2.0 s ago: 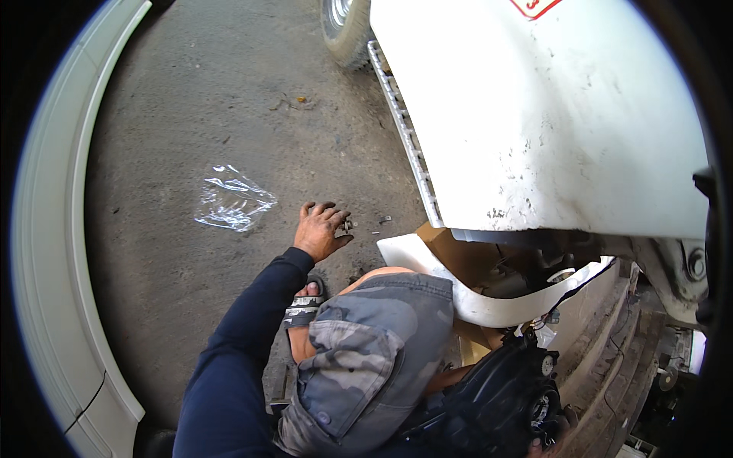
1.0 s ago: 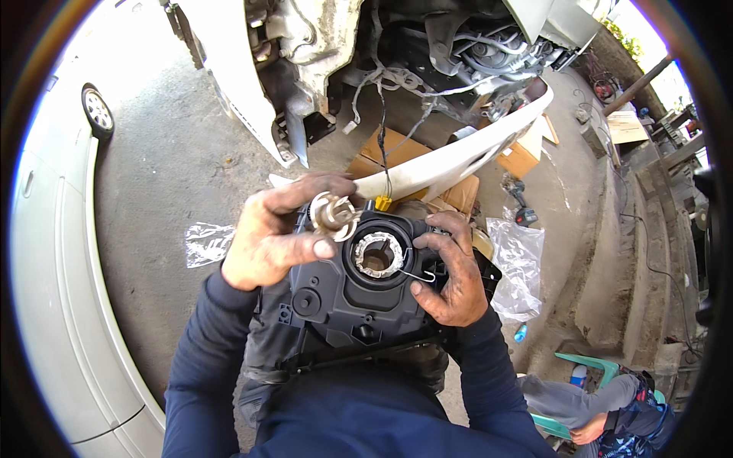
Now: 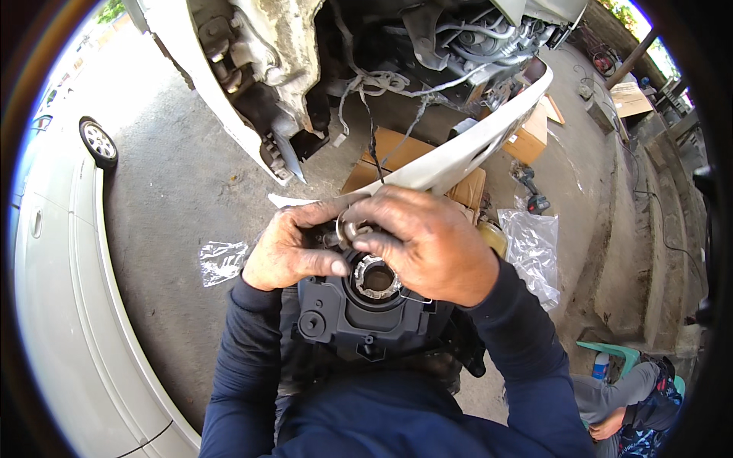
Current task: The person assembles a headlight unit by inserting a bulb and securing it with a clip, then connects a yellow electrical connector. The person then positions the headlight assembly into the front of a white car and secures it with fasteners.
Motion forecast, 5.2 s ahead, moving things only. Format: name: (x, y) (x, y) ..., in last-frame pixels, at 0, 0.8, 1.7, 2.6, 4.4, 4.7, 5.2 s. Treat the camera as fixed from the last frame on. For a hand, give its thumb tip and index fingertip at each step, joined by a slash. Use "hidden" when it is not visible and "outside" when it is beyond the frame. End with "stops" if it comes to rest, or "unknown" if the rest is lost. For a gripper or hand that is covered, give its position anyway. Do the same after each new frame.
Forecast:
black headlight assembly: (378, 309) (365, 304) (364, 302) (374, 302) (383, 304) (384, 303) (395, 296)
metal headlight bulb: (353, 230) (375, 277) (377, 275) (376, 275) (377, 278) (376, 274) (373, 273)
wire retaining clip: (417, 299) (417, 299) (417, 299) (417, 299) (386, 274) (381, 270) (369, 270)
left hand: (348, 278)/(362, 199) (320, 230)/(334, 149) (327, 235)/(336, 153) (330, 236)/(343, 159) (362, 274)/(371, 219) (356, 271)/(370, 220) (352, 273)/(370, 225)
right hand: (360, 244)/(351, 215) (394, 279)/(383, 264) (395, 276)/(378, 241) (390, 274)/(389, 248) (386, 316)/(388, 282) (385, 309)/(388, 279) (379, 311)/(384, 283)

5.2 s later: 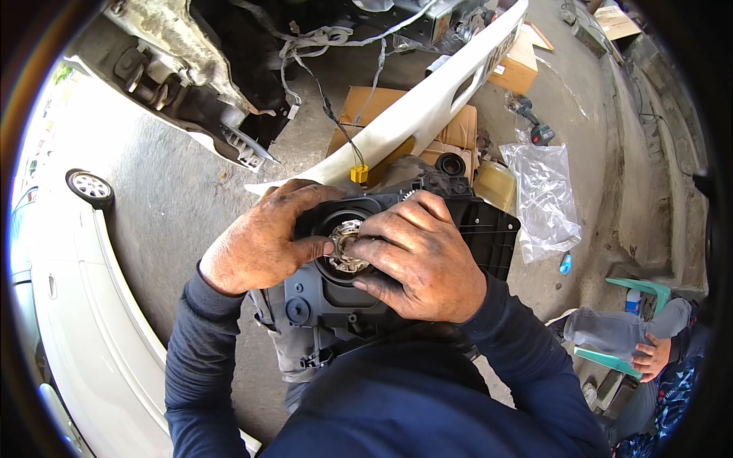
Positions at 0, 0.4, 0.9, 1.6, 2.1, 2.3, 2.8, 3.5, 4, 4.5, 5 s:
black headlight assembly: (378, 266) (380, 269) (379, 270) (390, 260) (401, 267) (392, 264) (387, 258) (391, 251) (341, 270) (351, 272) (346, 271)
round black rubber dust cap: (450, 165) (450, 165) (450, 165) (450, 165) (450, 165) (450, 165) (450, 165) (491, 138) (325, 222) (325, 235) (323, 241)
left hand: (328, 249)/(337, 193) (323, 246)/(337, 193) (326, 228)/(334, 190) (326, 271)/(318, 217) (311, 266)/(295, 243) (291, 249)/(285, 240) (297, 254)/(283, 250) (322, 262)/(320, 240) (298, 228)/(297, 180) (311, 228)/(318, 191) (305, 233)/(311, 186)
right hand: (362, 286)/(359, 254) (359, 285)/(354, 252) (361, 282)/(357, 247) (528, 204)/(535, 192) (488, 285)/(495, 279) (478, 290)/(483, 285) (473, 238)/(483, 229) (479, 143)/(483, 134) (369, 272)/(346, 233) (377, 272)/(362, 230) (374, 282)/(356, 262)

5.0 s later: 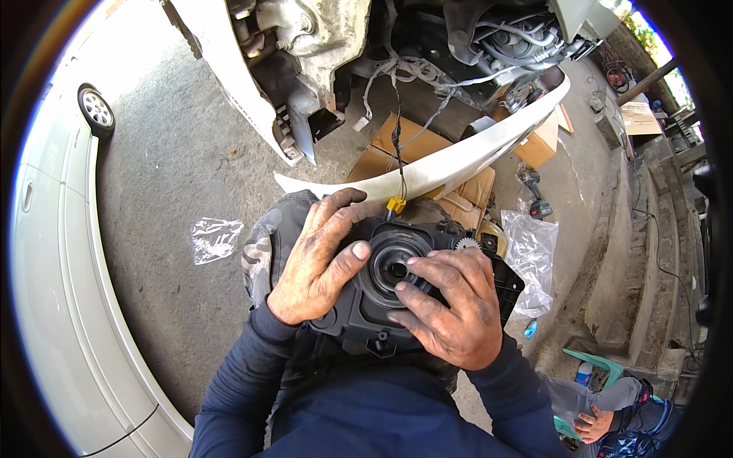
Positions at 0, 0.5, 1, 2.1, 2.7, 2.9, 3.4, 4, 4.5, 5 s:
left hand: (370, 254)/(371, 206) (377, 257)/(378, 220) (377, 313)/(380, 274) (382, 250)/(384, 200) (384, 254)/(387, 207) (385, 255)/(390, 207) (384, 255)/(386, 209) (393, 261)/(393, 206) (384, 262)/(392, 210) (384, 266)/(394, 210)
right hand: (406, 312)/(403, 292) (401, 313)/(403, 296) (413, 317)/(415, 281) (403, 314)/(412, 277) (406, 316)/(411, 279) (406, 315)/(411, 280) (406, 315)/(410, 280) (406, 317)/(414, 281) (404, 327)/(409, 286) (391, 324)/(401, 288)

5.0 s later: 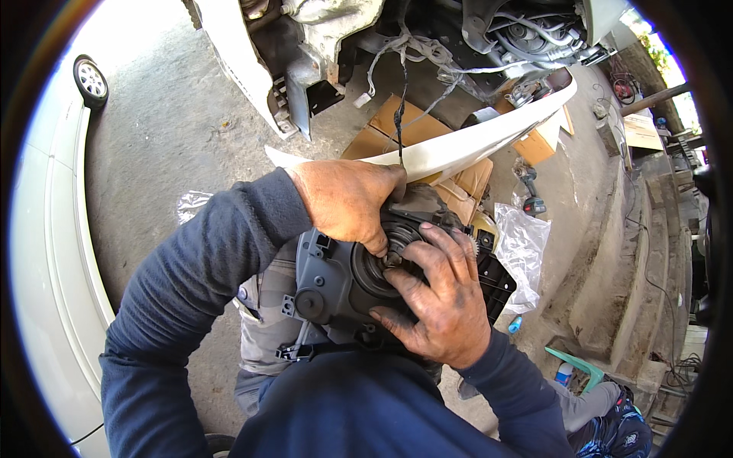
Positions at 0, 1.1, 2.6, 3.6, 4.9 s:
black headlight assembly: (380, 292) (387, 291) (398, 283) (392, 264) (389, 262)
round black rubber dust cap: (388, 259) (391, 253) (403, 196) stops
yellow electrical connector: hidden hidden (434, 157) (414, 189) (405, 177)
left hand: (377, 252)/(391, 193) (379, 242)/(388, 185) (347, 208)/(349, 175) (354, 154)/(356, 148) (336, 154)/(349, 145)
right hand: (380, 314)/(394, 277) (377, 309)/(403, 267) (432, 177)/(426, 154) (420, 177)/(407, 172) (402, 170)/(391, 163)

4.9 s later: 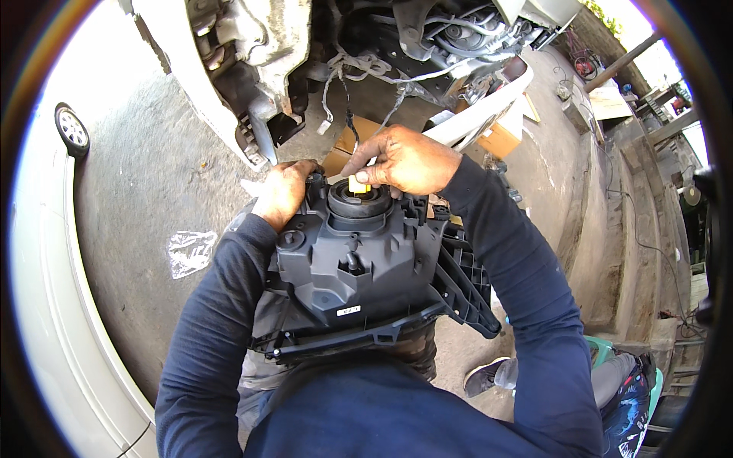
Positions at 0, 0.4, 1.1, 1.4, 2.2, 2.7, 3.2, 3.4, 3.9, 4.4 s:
black headlight assembly: (366, 269) (359, 270) (356, 274) (353, 272) (351, 273) (350, 274) (352, 276) (351, 277) (353, 283) (360, 280)
yellow electrical connector: (360, 184) (358, 183) (355, 188) (355, 182) (355, 182) (353, 181) (355, 184) (356, 186) (356, 198) (360, 206)
right hand: (358, 179)/(349, 175) (356, 181)/(351, 173) (353, 186)/(347, 176) (350, 174)/(343, 169) (350, 174)/(344, 170) (348, 172)/(343, 169) (352, 174)/(344, 173) (354, 176)/(345, 175) (353, 194)/(343, 183) (370, 212)/(353, 201)

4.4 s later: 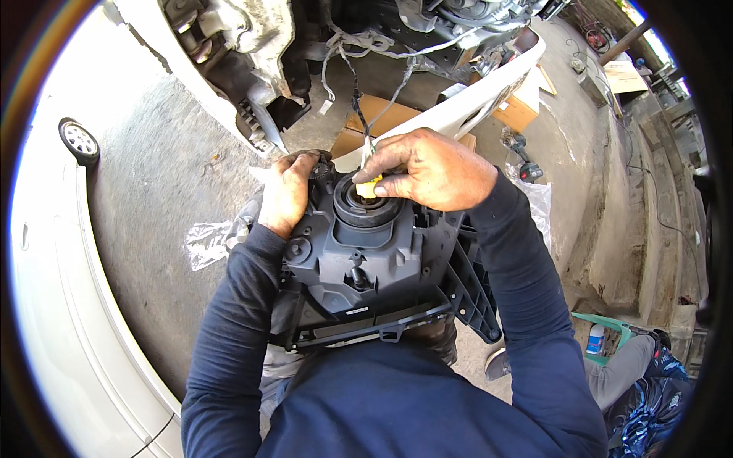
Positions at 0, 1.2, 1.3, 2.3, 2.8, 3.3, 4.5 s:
yellow electrical connector: (369, 187) (367, 203) (370, 203) (368, 206) (371, 203) (369, 204) (383, 197)
left hand: (310, 158)/(320, 155) (323, 168)/(326, 163) (329, 171)/(330, 162) (360, 198)/(352, 177) (368, 210)/(347, 177) (366, 206)/(345, 180) (314, 198)/(306, 182)
right hand: (380, 192)/(361, 181) (386, 226)/(360, 202) (384, 233)/(361, 204) (377, 192)/(386, 185) (376, 201)/(379, 181) (368, 211)/(379, 189) (386, 208)/(399, 167)

